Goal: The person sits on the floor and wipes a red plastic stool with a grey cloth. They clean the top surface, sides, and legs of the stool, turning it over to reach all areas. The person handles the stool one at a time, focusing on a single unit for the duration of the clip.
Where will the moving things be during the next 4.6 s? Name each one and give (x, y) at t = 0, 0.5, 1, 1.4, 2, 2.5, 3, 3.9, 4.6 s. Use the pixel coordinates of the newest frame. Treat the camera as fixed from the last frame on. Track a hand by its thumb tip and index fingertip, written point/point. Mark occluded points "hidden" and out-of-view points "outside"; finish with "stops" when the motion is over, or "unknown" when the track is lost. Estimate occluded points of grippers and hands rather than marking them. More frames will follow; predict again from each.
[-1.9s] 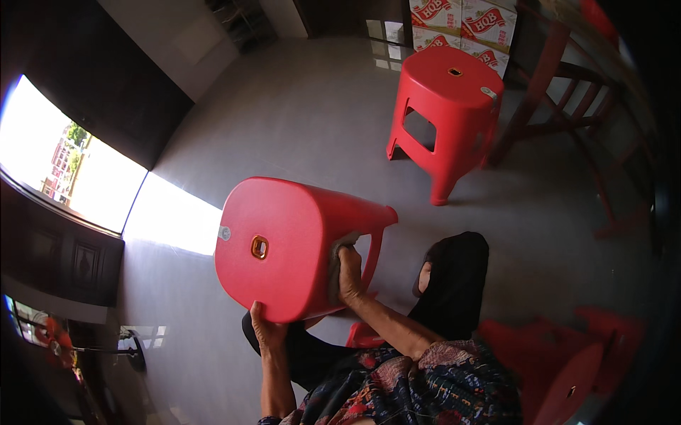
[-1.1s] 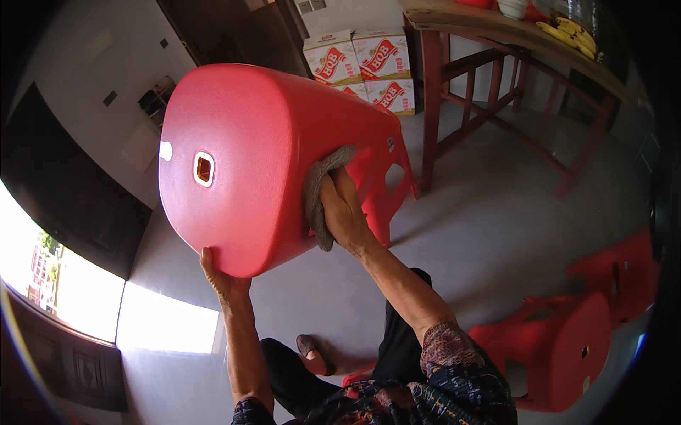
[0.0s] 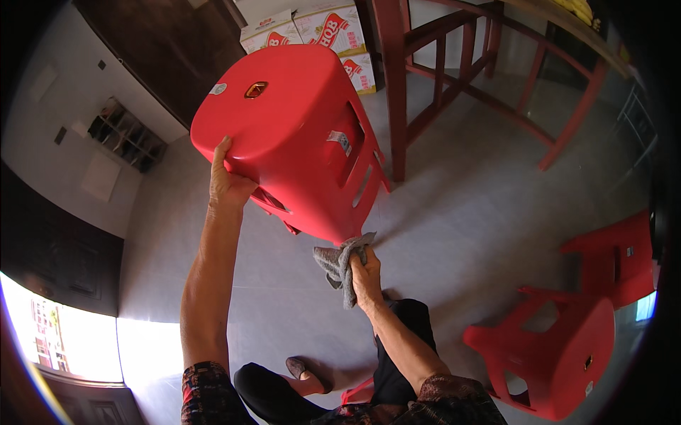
grey cloth: (340, 266) (342, 264) (331, 267) (331, 271) (340, 304) (534, 311) (612, 308) (588, 355) (584, 351)
red plastic stool: (293, 138) (302, 156) (306, 158) (301, 155) stops
red plastic stool: (548, 351) (548, 351) (548, 351) (548, 351) (548, 351) (548, 351) (544, 315) (549, 324) (554, 322)
left hand: (227, 135)/(241, 135) (252, 151)/(262, 162) (259, 153)/(268, 172) (248, 165)/(251, 170) outside (155, 389)/outside unknown
right hand: (350, 249)/(347, 246) (345, 255)/(342, 248) (334, 262)/(329, 253) (336, 262)/(330, 254) (343, 298)/(342, 290) (528, 331)/(543, 315) (604, 323)/(611, 318) (573, 370)/(586, 361) (573, 366)/(586, 356)

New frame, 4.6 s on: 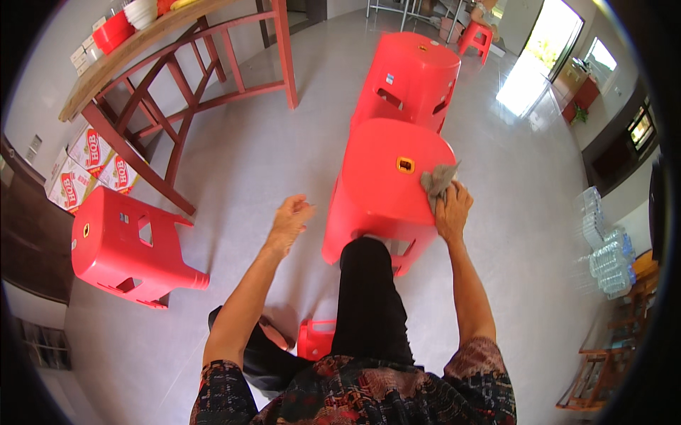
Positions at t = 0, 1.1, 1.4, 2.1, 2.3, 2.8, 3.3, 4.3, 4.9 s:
grey cloth: (438, 183) (421, 140) (415, 120) (516, 56) (602, 81) (610, 221) (523, 257) (483, 279) (473, 312)
red plastic stool: (388, 191) (357, 148) (348, 130) (394, 75) (459, 72) (534, 183) (479, 217) (436, 232) (431, 258)
red plastic stool: hidden hidden hidden (329, 190) (329, 190) (329, 190) (329, 190) (338, 138) (331, 140)
left hand: (313, 206)/(304, 198) (320, 125)/(321, 136) (310, 106)/(315, 115) outside/(349, 3) outside (526, 144)/(514, 142) (452, 202)/(445, 185) (369, 144)/(370, 157) (376, 216)/(389, 226)
right hand: (440, 199)/(444, 183) (414, 138)/(420, 137) (409, 116)/(412, 117) (520, 44)/(498, 42) (601, 72)/(583, 56) (602, 221)/(593, 212) (520, 256)/(520, 247) (475, 279)/(487, 265) (473, 307)/(475, 295)

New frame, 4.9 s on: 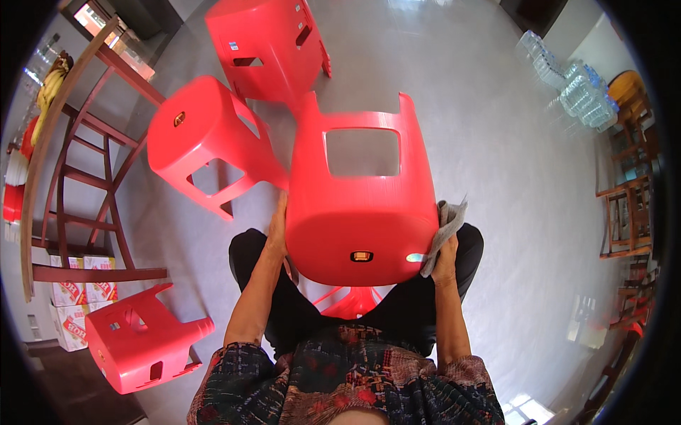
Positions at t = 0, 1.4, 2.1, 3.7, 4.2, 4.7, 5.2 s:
grey cloth: (445, 232) (441, 163) (387, 233) (342, 126) (326, 241) (312, 195) (324, 140)
left hand: (281, 193)/(305, 191) (311, 160)/(322, 164) (329, 212)/(294, 185) (316, 201)/(304, 183) (265, 196)/(289, 190) (286, 206)/(313, 200) (310, 209)/(319, 213)
right hand: (440, 229)/(439, 211) (435, 156)/(434, 160) (380, 260)/(380, 221) (329, 128)/(332, 119) (329, 262)/(315, 248) (298, 204)/(298, 195) (310, 146)/(312, 135)

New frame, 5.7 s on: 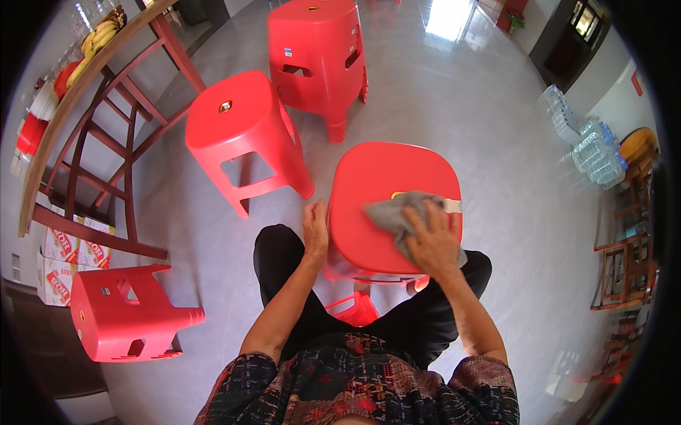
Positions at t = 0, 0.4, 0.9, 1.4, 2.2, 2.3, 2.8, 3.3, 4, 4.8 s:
grey cloth: (410, 220) (382, 192) (378, 151) (426, 190) (404, 212) (402, 212) (392, 231) (346, 184) (413, 248) (406, 266)
left hand: (325, 204)/(322, 204) (363, 221)/(337, 189) (359, 225)/(359, 202) (360, 218)/(357, 198) (365, 223)/(353, 196) (364, 222)/(353, 196) (361, 220)/(340, 190) (299, 210)/(295, 201) (396, 216)/(386, 191) (391, 251)/(393, 211)
right hand: (409, 235)/(409, 208) (385, 208)/(381, 179) (370, 147)/(374, 145) (428, 207)/(433, 180) (398, 217)/(400, 202) (397, 215)/(400, 202) (378, 245)/(372, 219) (328, 198)/(327, 184) (400, 266)/(412, 240) (415, 253)/(413, 258)

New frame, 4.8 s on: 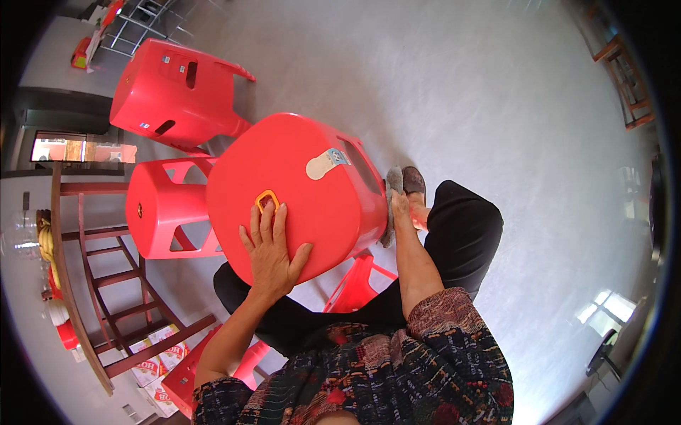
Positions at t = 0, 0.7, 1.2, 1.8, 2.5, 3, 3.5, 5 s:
grey cloth: (393, 202) (347, 148) (269, 132) (294, 246) (251, 184) (301, 212) (295, 202) (381, 189)
red plastic stool: (296, 199) (290, 202) (286, 202) (270, 204) (276, 204) stops
left hand: (311, 245)/(283, 206) (311, 258)/(282, 219) (320, 246)/(284, 205) (222, 233)/(198, 230) (231, 230)/(208, 220) (259, 231)/(226, 216) (258, 225)/(225, 212) (291, 233)/(264, 205)
right hand: (391, 185)/(397, 187) (338, 131)/(333, 136) (281, 129)/(269, 119) (307, 268)/(273, 250) (244, 212)/(220, 196) (306, 236)/(289, 205) (287, 217)/(279, 198) (389, 186)/(377, 171)

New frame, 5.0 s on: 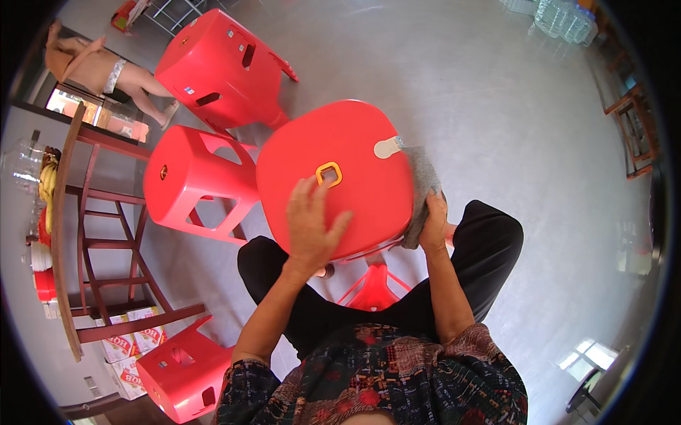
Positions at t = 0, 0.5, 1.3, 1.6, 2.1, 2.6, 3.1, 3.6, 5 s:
grey cloth: (422, 191) (428, 234) (345, 198) (297, 179) (289, 157) (319, 209) (301, 262) (257, 249) (288, 203)
red plastic stool: (338, 183) (344, 174) (320, 203) (317, 203) (315, 207) (323, 202) (323, 202) (323, 202) (330, 185)
left hand: (342, 213)/(323, 180) (377, 217)/(357, 181) (319, 196)/(280, 182) (312, 218)/(266, 213) (334, 230)/(271, 214) (296, 245)/(267, 231) (289, 250)/(288, 234) (240, 254)/(240, 248) (302, 220)/(283, 208)
right hand: (432, 188)/(420, 176) (426, 184)/(418, 177) (326, 227)/(320, 203) (280, 200)/(274, 189) (281, 156)/(290, 150) (302, 249)/(301, 240) (307, 264)/(290, 264) (256, 247)/(245, 232) (338, 220)/(328, 193)

